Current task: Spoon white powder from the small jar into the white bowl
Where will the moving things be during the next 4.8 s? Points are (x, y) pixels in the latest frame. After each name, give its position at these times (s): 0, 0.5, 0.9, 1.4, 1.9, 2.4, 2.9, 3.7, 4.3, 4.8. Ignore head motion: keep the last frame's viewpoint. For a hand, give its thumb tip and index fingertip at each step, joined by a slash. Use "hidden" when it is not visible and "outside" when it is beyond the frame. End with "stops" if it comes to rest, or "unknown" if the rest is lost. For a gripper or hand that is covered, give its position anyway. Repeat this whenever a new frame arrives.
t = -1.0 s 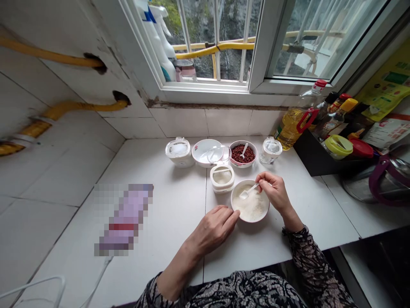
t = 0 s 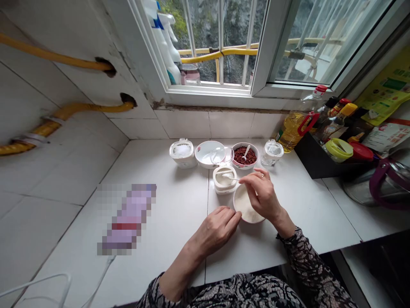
small white plastic spoon: (231, 178) (244, 197) (249, 192) (248, 184) (230, 179) (247, 192) (248, 191) (234, 174) (247, 196) (248, 193)
right hand: (247, 184)/(238, 185) (250, 190)/(245, 194) (259, 183)/(255, 188) (262, 175)/(260, 177) (245, 183)/(236, 185) (253, 188)/(248, 191) (259, 182)/(255, 186) (250, 178)/(244, 179) (256, 187)/(252, 192) (258, 185)/(254, 190)

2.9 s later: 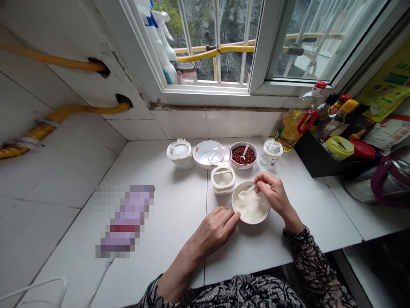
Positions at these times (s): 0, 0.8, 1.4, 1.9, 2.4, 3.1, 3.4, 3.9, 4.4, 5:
small white plastic spoon: (247, 192) (232, 175) (246, 196) (247, 193) (247, 193) (233, 176) (249, 191) (248, 194) (249, 192) (240, 173)
right hand: (258, 182)/(254, 186) (248, 178)/(242, 179) (255, 187)/(250, 192) (257, 185)/(253, 190) (259, 181)/(256, 185) (252, 181)/(243, 182) (259, 185)/(254, 189) (258, 185)/(255, 191) (261, 181)/(258, 184) (256, 174)/(252, 173)

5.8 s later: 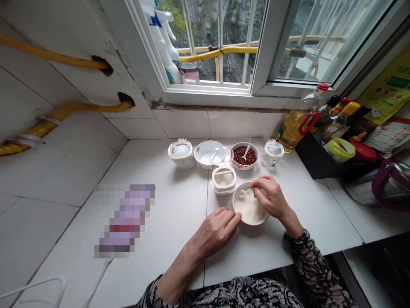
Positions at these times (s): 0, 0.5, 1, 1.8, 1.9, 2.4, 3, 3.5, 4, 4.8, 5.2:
small white plastic spoon: (246, 192) (246, 199) (248, 194) (244, 180) (240, 173) (249, 191) (243, 194) (246, 193) (247, 195) (248, 189) (230, 179)
right hand: (256, 188)/(251, 192) (254, 191)/(248, 197) (259, 185)/(255, 189) (260, 174)/(255, 176) (257, 173)/(252, 173) (263, 184)/(258, 189) (249, 189)/(245, 198) (253, 187)/(246, 191) (255, 187)/(250, 192) (260, 178)/(258, 180) (245, 182)/(237, 183)

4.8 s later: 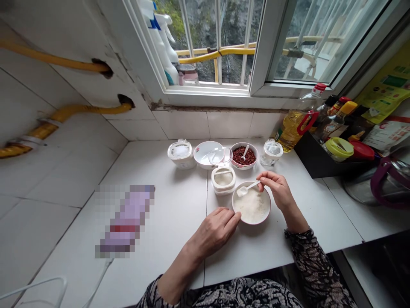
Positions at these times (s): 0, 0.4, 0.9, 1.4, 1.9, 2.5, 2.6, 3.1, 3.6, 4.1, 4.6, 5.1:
small white plastic spoon: (247, 188) (229, 179) (247, 192) (246, 195) (245, 194) (240, 178) (238, 173) (247, 189) (249, 195) (248, 194) (248, 190) (229, 177)
right hand: (259, 177)/(257, 179) (244, 182)/(236, 182) (255, 184)/(250, 189) (254, 185)/(251, 191) (255, 183)/(253, 186) (256, 171)/(252, 173) (253, 171)/(249, 172) (260, 181)/(254, 185) (257, 186)/(253, 192) (258, 183)/(255, 187) (260, 179)/(257, 181) (242, 179)/(236, 181)

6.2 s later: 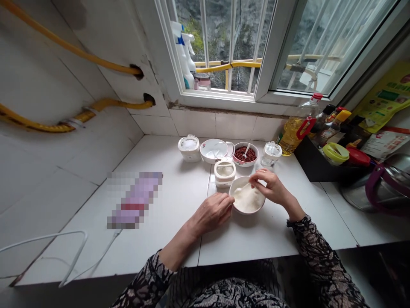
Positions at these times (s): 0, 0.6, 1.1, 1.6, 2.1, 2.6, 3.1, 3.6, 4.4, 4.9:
small white plastic spoon: (244, 187) (243, 189) (241, 190) (243, 187) (239, 169) (247, 182) (247, 186) (246, 181) (245, 183) (241, 188)
right hand: (250, 181)/(249, 186) (250, 182)/(248, 187) (248, 184)/(247, 187) (255, 179)/(253, 180) (252, 170)/(250, 168) (259, 175)/(255, 177) (254, 178)/(252, 181) (258, 173)/(256, 175) (255, 174)/(251, 177) (252, 178)/(248, 181)

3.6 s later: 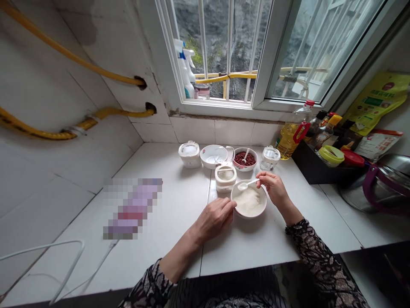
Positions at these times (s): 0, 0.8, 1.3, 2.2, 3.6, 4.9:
small white plastic spoon: (247, 185) (247, 186) (243, 192) (246, 190) (242, 192) (241, 173)
right hand: (258, 176)/(256, 178) (256, 177)/(252, 181) (253, 181)/(249, 184) (255, 180)/(252, 183) (250, 184)/(246, 189) (255, 172)/(251, 172)

